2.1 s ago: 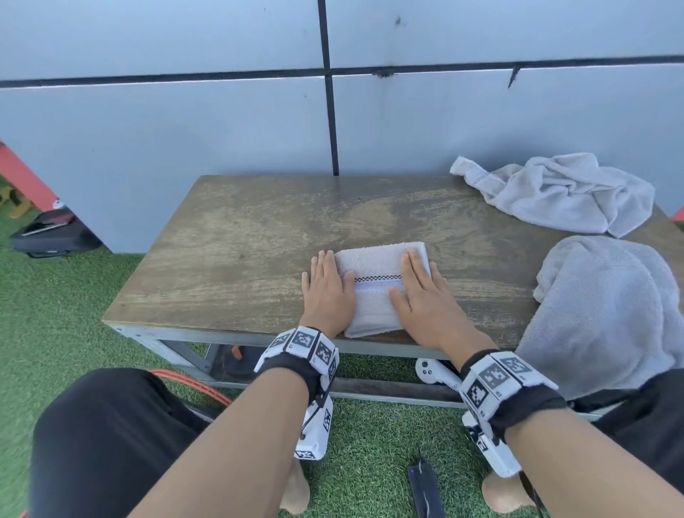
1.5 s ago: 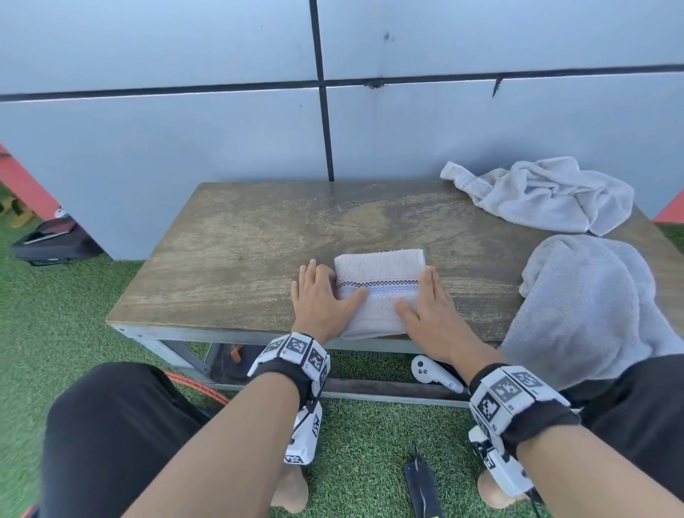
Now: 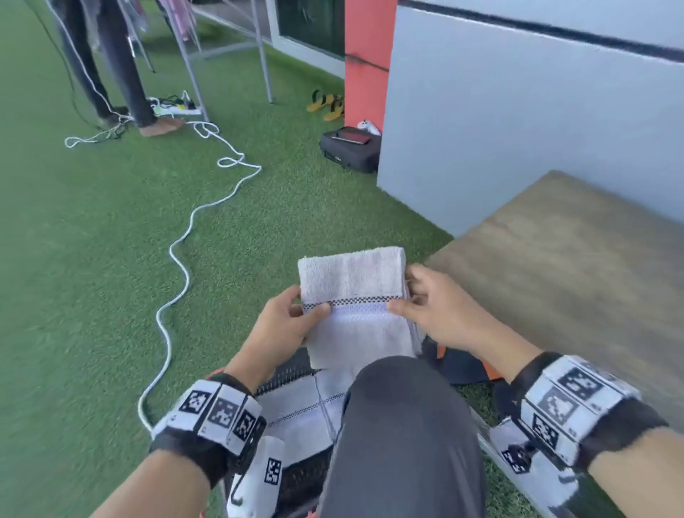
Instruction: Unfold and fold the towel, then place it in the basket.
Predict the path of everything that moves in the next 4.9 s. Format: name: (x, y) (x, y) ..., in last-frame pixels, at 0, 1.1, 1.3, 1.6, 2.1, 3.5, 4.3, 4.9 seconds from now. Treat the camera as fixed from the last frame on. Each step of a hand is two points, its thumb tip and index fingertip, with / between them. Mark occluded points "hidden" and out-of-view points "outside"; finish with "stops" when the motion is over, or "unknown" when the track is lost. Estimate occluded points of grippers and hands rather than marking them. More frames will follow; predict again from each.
light grey towel with checkered stripe: (357, 308) (292, 414) (293, 414) (307, 409) (318, 453) hidden hidden hidden
left hand: (330, 306)/(327, 292) (271, 426)/(263, 420) (271, 427)/(254, 417) (291, 388)/(276, 388) (404, 268)/(399, 276) outside unknown
right hand: (385, 304)/(384, 283) (331, 407)/(318, 375) (329, 404)/(323, 375) (332, 355)/(329, 355) (440, 263)/(435, 271) outside unknown

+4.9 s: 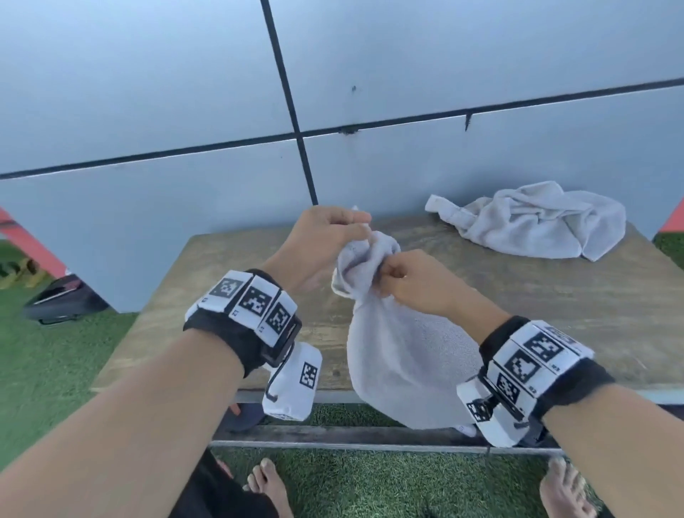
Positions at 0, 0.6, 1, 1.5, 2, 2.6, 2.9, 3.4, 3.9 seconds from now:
light grey towel with checkered stripe: (404, 342) (395, 350) (400, 339) (409, 343) (414, 330) (417, 331) (423, 351) (428, 373) (428, 375)
left hand: (370, 233)/(368, 231) (365, 251)/(367, 229) (363, 247)/(355, 245) (392, 246)/(384, 251) (323, 272)/(329, 284) (321, 253)/(318, 273) (376, 275)/(361, 300) (398, 319)/(372, 332) (399, 338)/(393, 346)
right hand: (377, 281)/(390, 292) (375, 252)/(381, 264) (397, 248)/(409, 263) (397, 240)/(410, 256) (437, 221)/(457, 249) (475, 233)/(474, 236) (472, 287)/(466, 290) (461, 326)/(473, 342) (457, 341)/(467, 353)

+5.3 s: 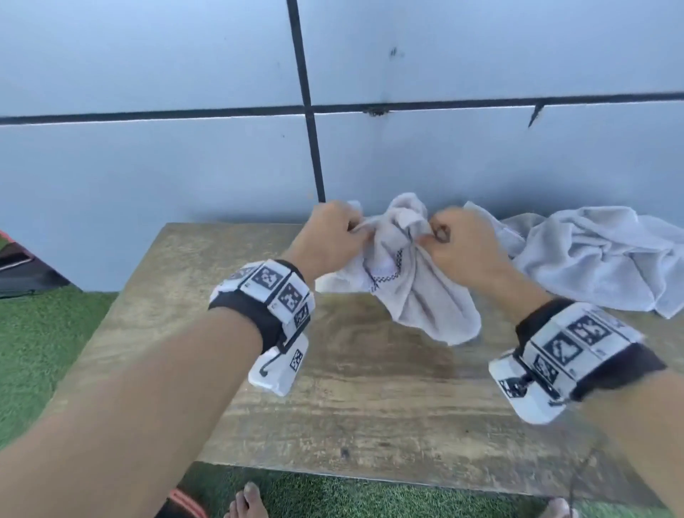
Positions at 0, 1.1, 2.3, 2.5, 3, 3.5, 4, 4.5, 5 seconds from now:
light grey towel with checkered stripe: (406, 269) (365, 172) (402, 375) (412, 472) (396, 455) (381, 356) (379, 348) (380, 364) (408, 396)
left hand: (368, 226)/(345, 244) (251, 135)/(271, 146) (186, 319)/(195, 351) (227, 410)/(239, 434) (242, 372)/(254, 379) (275, 264)/(279, 264) (290, 258)/(286, 259) (288, 280)/(285, 283) (447, 339)/(439, 324)
right hand: (420, 233)/(449, 248) (490, 133)/(501, 141) (649, 334)/(648, 341) (652, 436)/(650, 437) (554, 360)/(549, 366) (478, 242)/(491, 259) (435, 250)/(438, 253) (439, 275)/(445, 275) (456, 334)/(450, 326)

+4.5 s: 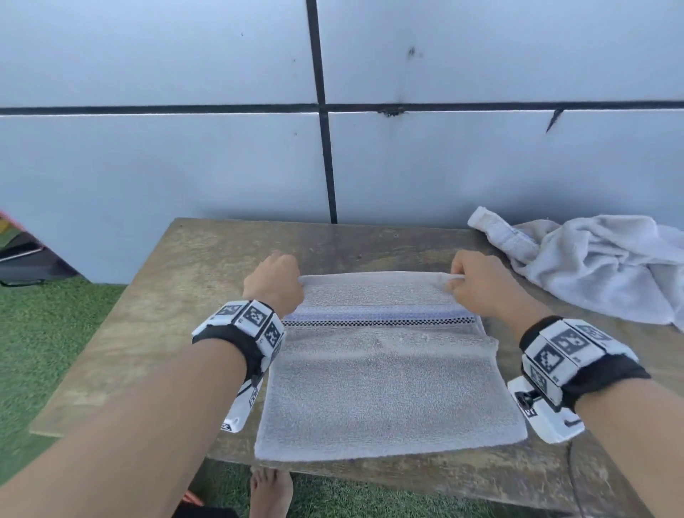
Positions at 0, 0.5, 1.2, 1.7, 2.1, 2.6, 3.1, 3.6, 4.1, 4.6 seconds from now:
light grey towel with checkered stripe: (387, 368) (417, 404) (443, 422) (445, 420) (446, 421) (444, 429) (440, 422) (429, 402) (423, 391) (425, 246)
left hand: (295, 280)/(293, 283) (459, 348)/(451, 332) (476, 341)/(481, 339) (489, 343)/(485, 340) (488, 340)/(486, 341) (493, 347)/(475, 352) (467, 362)/(454, 371) (361, 338)/(353, 344) (294, 304)/(295, 313) (238, 135)/(241, 116)
right hand: (449, 280)/(456, 281) (469, 343)/(463, 334) (496, 343)/(494, 341) (506, 340)/(497, 340) (507, 343)/(495, 342) (494, 349)/(491, 349) (504, 336)/(498, 344) (581, 298)/(566, 306) (601, 265)/(584, 279) outside/(667, 86)

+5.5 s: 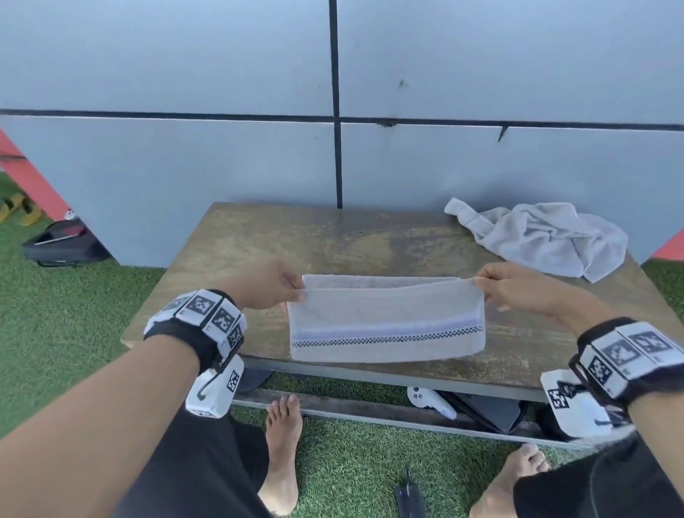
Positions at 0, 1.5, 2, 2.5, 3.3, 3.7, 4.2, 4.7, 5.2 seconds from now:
light grey towel with checkered stripe: (387, 319) (385, 339) (387, 318) (391, 301) stops
left hand: (305, 295)/(303, 295) (309, 298)/(301, 300) (307, 269)/(301, 276) (311, 317)/(306, 312) (309, 313)/(298, 314) (365, 294)/(361, 277) (386, 291)/(384, 268) (372, 290)/(370, 267) (357, 292)/(352, 268)
right hand: (474, 280)/(476, 294) (456, 304)/(456, 305) (476, 281)/(470, 281) (490, 335)/(481, 322) (480, 329)/(498, 335) (422, 300)/(424, 284) (387, 297)/(391, 273) (401, 296)/(407, 271) (433, 299)/(440, 276)

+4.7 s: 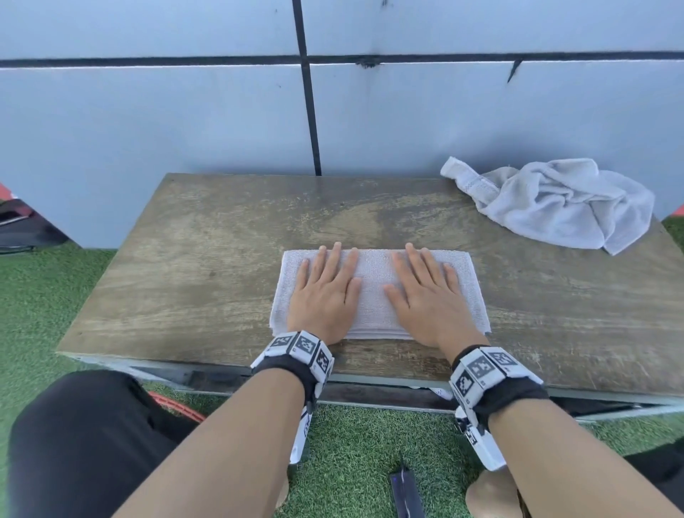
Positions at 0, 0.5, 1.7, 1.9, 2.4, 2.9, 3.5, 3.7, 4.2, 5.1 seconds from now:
light grey towel with checkered stripe: (376, 294) (376, 294) (385, 300) (384, 302) (384, 305) (387, 291) (385, 321) (385, 303) (388, 300) (386, 295)
left hand: (356, 278)/(353, 248) (338, 281)/(332, 251) (330, 315)/(334, 315) (334, 335)/(348, 334) (318, 379)/(364, 328) (350, 328)/(354, 324) (342, 296)/(333, 326) (344, 262)/(340, 288) (343, 258)/(338, 284) (383, 285)/(377, 254)
right hand: (390, 284)/(397, 251) (428, 285)/(437, 255) (422, 325)/(406, 287) (437, 322)/(424, 271) (429, 380)/(405, 315) (421, 351)/(410, 330) (419, 310)/(418, 322) (419, 275)/(433, 297) (422, 268)/(434, 296) (413, 280)/(404, 266)

